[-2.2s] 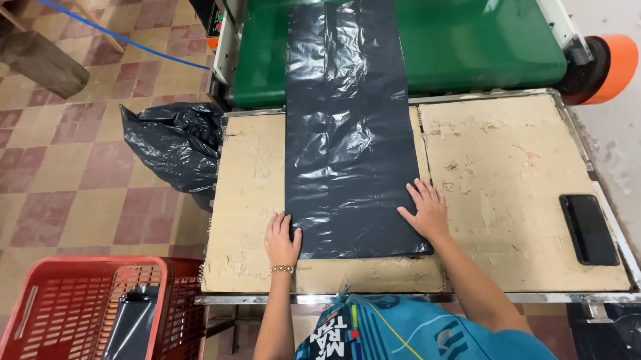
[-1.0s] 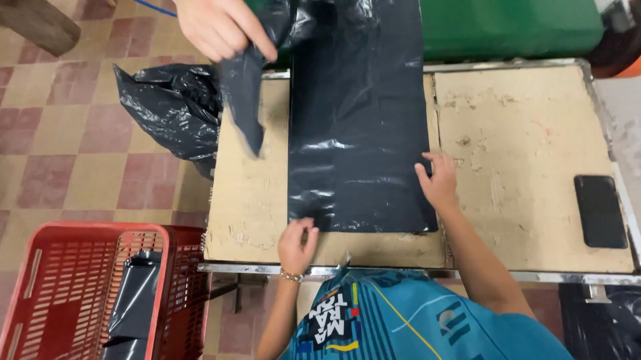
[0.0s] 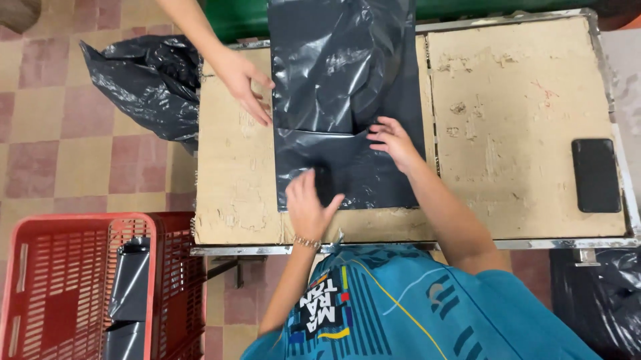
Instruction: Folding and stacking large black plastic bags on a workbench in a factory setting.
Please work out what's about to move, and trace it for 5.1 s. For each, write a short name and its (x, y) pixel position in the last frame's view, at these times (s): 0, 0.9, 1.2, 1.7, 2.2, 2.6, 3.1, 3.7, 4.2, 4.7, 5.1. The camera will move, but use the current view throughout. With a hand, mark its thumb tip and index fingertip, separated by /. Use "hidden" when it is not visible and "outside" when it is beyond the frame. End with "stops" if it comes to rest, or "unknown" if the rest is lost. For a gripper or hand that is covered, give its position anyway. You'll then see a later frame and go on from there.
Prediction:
black plastic bag: (339, 50) (350, 32) (351, 35) (344, 40) (349, 60) (348, 47) (347, 52) (347, 52) (348, 81) (351, 172) hidden
left hand: (343, 194)/(312, 170) (327, 99)/(327, 95) (318, 100)/(321, 94) (300, 120)/(308, 118) (307, 115)/(300, 108) (296, 33)/(279, 34) (271, 22)/(267, 19) (281, 29)/(267, 26) (315, 159)/(303, 164) (289, 163)/(279, 163) (260, 190)/(258, 188)
right hand: (377, 136)/(379, 118) (338, 153)/(353, 122) (336, 153)/(348, 122) (395, 125)/(383, 123) (406, 140)/(407, 129) (412, 26)/(432, 13) (398, 2)/outside (374, 9)/outside (369, 193)/(374, 163) (382, 197)/(381, 184) (455, 175)/(439, 180)

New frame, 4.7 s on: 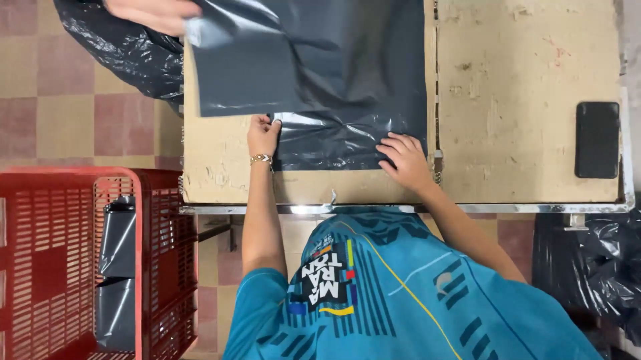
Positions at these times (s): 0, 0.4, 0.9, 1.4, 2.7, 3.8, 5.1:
stack of black plastic bags: (390, 96) (390, 96) (390, 96) (390, 96) (390, 96) (390, 96) (358, 59)
black plastic bag: hidden (360, 56) (344, 72) (342, 71) (339, 66) (339, 66) (358, 58)
left hand: (280, 123)/(269, 123) (248, 150)/(246, 148) (270, 154)/(268, 155) (264, 141)/(254, 139) (365, 62)/(344, 35) (314, 130)/(288, 111) (272, 173)/(280, 156)
right hand: (378, 161)/(377, 147) (455, 139)/(437, 144) (401, 118)/(423, 105) (399, 108)/(413, 86) outside (398, 126)/(423, 112) (451, 136)/(447, 117)

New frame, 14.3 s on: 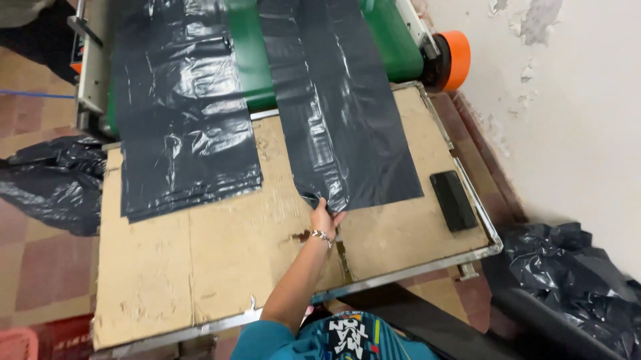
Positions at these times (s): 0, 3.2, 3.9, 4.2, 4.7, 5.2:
black plastic bag: (339, 95) (354, 139) (343, 142) (352, 159) (351, 167) (352, 143)
left hand: (323, 196)/(329, 201) (262, 72)/(275, 64) (296, 152)/(290, 149) (325, 254)/(326, 247) (321, 264)/(321, 260) (234, 218)/(236, 209)

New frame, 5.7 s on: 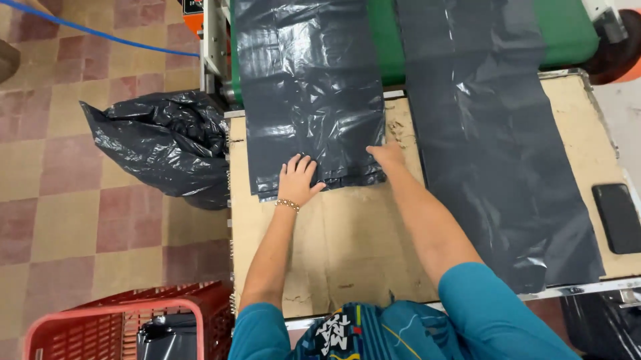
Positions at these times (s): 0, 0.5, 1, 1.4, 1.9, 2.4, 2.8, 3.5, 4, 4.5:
stack of black plastic bags: (311, 80) (309, 67) (319, 68) (335, 169) (426, 359) (345, 255) (334, 214) stops
black plastic bag: hidden hidden hidden hidden hidden hidden hidden (396, 52) (463, 99) (496, 141)
left hand: (323, 186)/(315, 164) (332, 191)/(310, 160) (291, 185)/(290, 183) (293, 332)/(295, 312) outside (257, 329)/(254, 316) (278, 212)/(277, 199) (313, 242)/(313, 239) (391, 195)/(384, 189) (448, 191)/(416, 179)
right hand: (368, 148)/(386, 147) (354, 131)/(364, 128) (379, 161)/(400, 136) (445, 299)/(419, 278) outside (428, 284)/(415, 272) (415, 172)/(407, 178) (431, 56)/(438, 34) (506, 77)/(523, 77) (550, 131)/(553, 131)

